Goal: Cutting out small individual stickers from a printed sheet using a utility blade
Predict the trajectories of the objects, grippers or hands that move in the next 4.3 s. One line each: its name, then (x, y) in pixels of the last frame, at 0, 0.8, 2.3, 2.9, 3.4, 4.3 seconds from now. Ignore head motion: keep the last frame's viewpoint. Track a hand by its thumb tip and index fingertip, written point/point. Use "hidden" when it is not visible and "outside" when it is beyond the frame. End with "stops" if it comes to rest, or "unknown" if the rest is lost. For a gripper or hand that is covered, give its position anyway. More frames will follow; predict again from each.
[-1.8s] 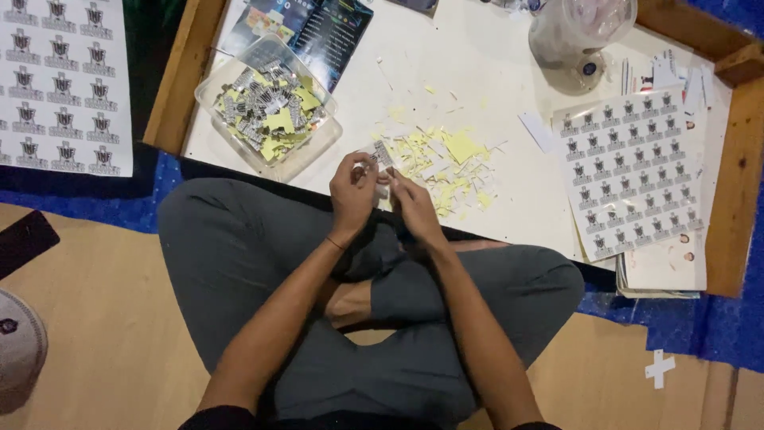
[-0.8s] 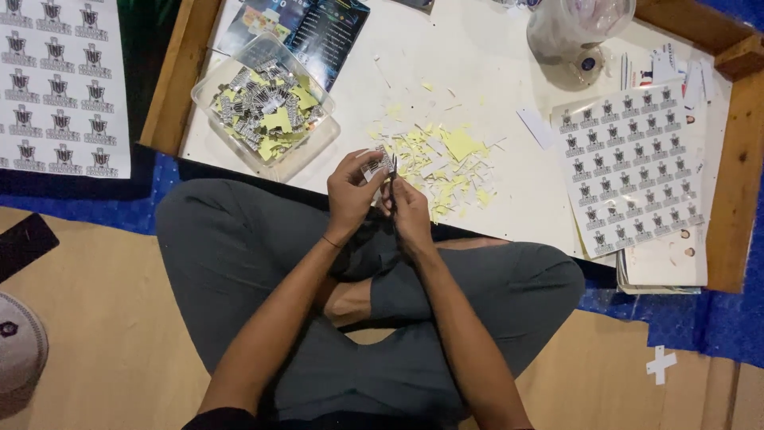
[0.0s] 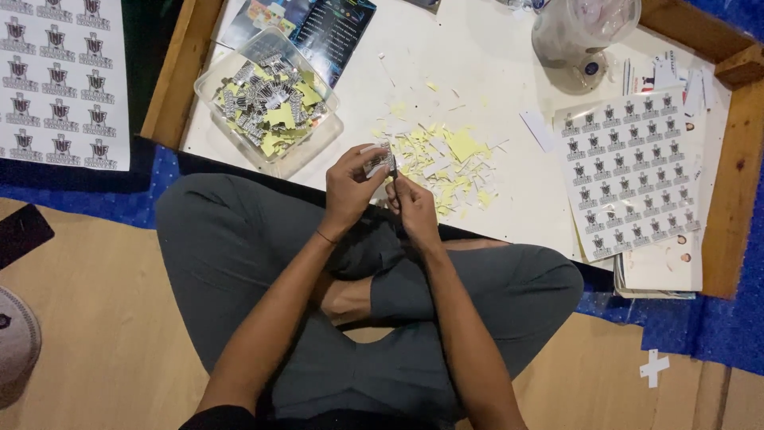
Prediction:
right hand: (400, 178)/(392, 165) (399, 179)/(390, 167) (403, 174)/(388, 173) (403, 173)/(387, 180) (399, 175)/(387, 166) (400, 176)/(390, 165)

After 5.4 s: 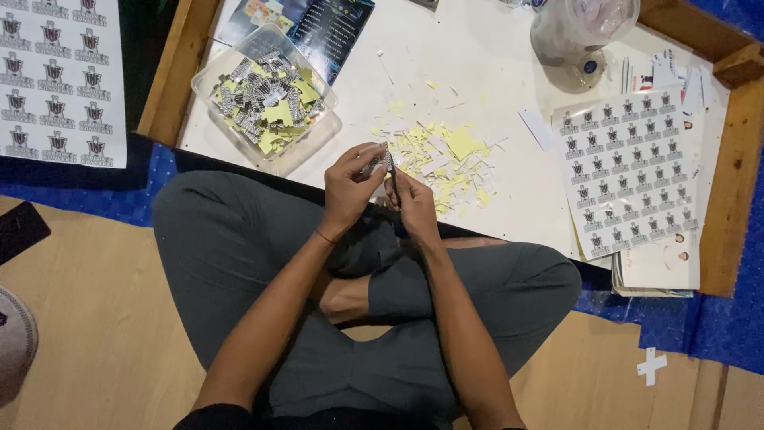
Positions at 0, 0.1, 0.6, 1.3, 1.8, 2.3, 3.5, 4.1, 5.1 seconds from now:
small printed logo sticker: (381, 160) (380, 160) (380, 160) (380, 160) (380, 160) (380, 160) (383, 165) (386, 166) (391, 177)
small black snips: (393, 172) (392, 172) (392, 172) (392, 170) (392, 170) (392, 171) (394, 170) (398, 168) (428, 172)
left hand: (386, 166)/(384, 146) (387, 167)/(384, 145) (387, 167)/(384, 146) (386, 164)/(384, 144) (387, 166)/(384, 146) (387, 166)/(384, 145) (392, 171)/(389, 150) (395, 176)/(392, 153) (398, 183)/(401, 166)
right hand: (400, 174)/(389, 163) (399, 174)/(390, 163) (399, 175)/(387, 163) (398, 173)/(388, 163) (398, 173)/(387, 163) (398, 173)/(387, 162) (401, 171)/(384, 173) (403, 168)/(385, 177) (408, 164)/(406, 167)

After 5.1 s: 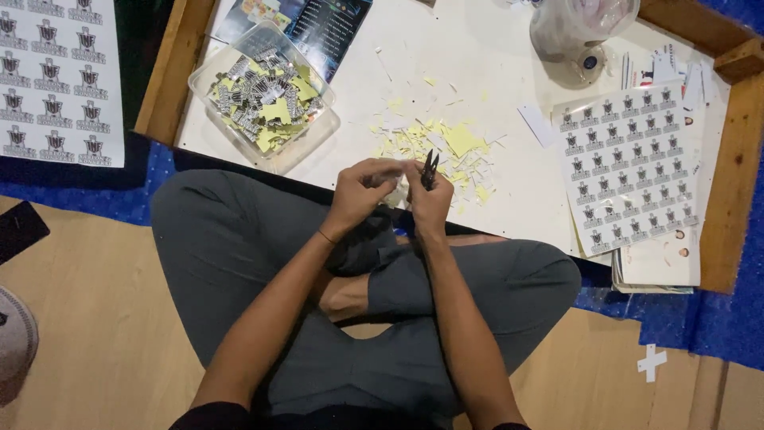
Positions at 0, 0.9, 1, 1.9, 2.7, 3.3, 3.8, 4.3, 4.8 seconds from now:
small printed logo sticker: (392, 176) (375, 148) (376, 148) (378, 150) (379, 149) (385, 155) (390, 159) (392, 159) (387, 150)
small black snips: (429, 171) (393, 171) (394, 171) (396, 170) (397, 170) (401, 167) (404, 163) (418, 166) (415, 170)
left hand: (398, 182)/(402, 164) (380, 163)/(377, 148) (382, 163)/(379, 149) (385, 166)/(379, 150) (386, 166)/(381, 149) (392, 172)/(388, 155) (397, 176)/(395, 159) (386, 170)/(387, 144) (384, 166)/(384, 168)
right hand: (409, 163)/(407, 165) (399, 168)/(384, 155) (402, 167)/(385, 156) (405, 169)/(390, 156) (405, 168)/(391, 156) (408, 167)/(393, 157) (412, 165)/(397, 160) (407, 162)/(402, 172) (406, 163)/(414, 147)

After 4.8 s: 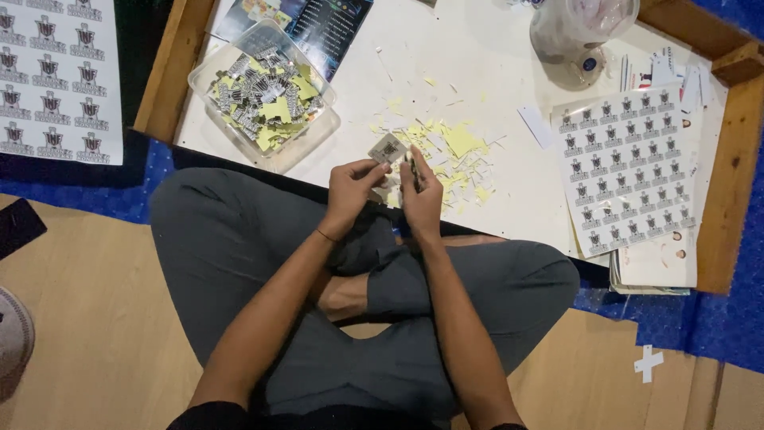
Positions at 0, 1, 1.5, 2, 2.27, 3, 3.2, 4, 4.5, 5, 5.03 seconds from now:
small black snips: (414, 171) (396, 175) stops
left hand: (384, 166)/(383, 168) (386, 163)/(384, 169) (386, 165)/(384, 173) (388, 167)/(384, 171) (390, 167)/(386, 174) (386, 176)/(383, 184) stops
right hand: (406, 163)/(414, 147) (402, 168)/(385, 166) (398, 164)/(388, 191) (396, 164)/(390, 196) (397, 167)/(392, 196) (397, 172)/(388, 189) (395, 174)/(387, 186) (400, 168)/(395, 189) (399, 169)/(396, 193) (398, 170)/(392, 181) (398, 171)/(392, 180)

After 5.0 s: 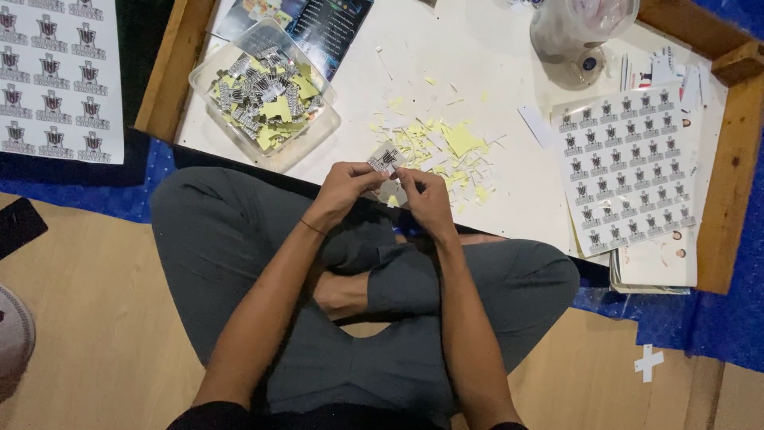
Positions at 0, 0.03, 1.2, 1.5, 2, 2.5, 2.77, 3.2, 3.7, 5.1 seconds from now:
small black snips: (399, 177) (397, 177) (396, 178) (396, 179) (394, 181) (395, 181) (398, 182) (396, 171) (405, 168) (423, 172)
left hand: (387, 176)/(383, 182) (386, 175)/(383, 180) (384, 164)/(374, 174) (383, 166)/(377, 172) (384, 168)/(378, 176) (384, 171)/(378, 174) (385, 169)/(378, 148) (384, 162)/(377, 144) (382, 161)/(377, 145) (387, 164)/(381, 149)
right hand: (399, 170)/(393, 181) (398, 170)/(392, 179) (399, 170)/(389, 185) (400, 170)/(391, 191) (400, 172)/(384, 185) (400, 169)/(390, 193) (402, 166)/(395, 194) (405, 171)/(391, 165) (414, 162)/(395, 165) (406, 164)/(403, 164)

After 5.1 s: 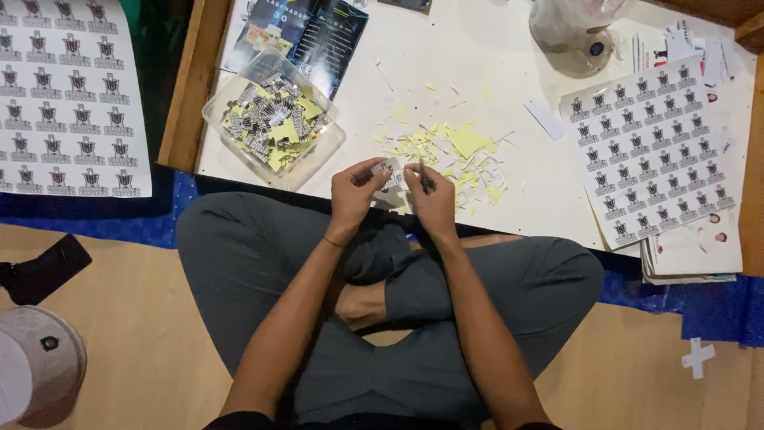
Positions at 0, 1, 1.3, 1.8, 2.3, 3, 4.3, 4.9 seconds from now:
small black snips: (424, 178) (404, 185) (404, 185) (403, 184) (405, 186) (407, 186) (420, 183) (420, 180)
left hand: (388, 173)/(383, 159) (387, 170)/(382, 157) (386, 168)/(382, 158) (386, 166)/(382, 162) (392, 171)/(386, 165) (395, 178)/(390, 173) stops
right hand: (406, 172)/(404, 172) (403, 174)/(403, 209) (404, 173)/(403, 208) (405, 173)/(403, 209) (404, 176)/(403, 208) (408, 172)/(406, 207) (404, 173)/(401, 173) (404, 175)/(403, 182)

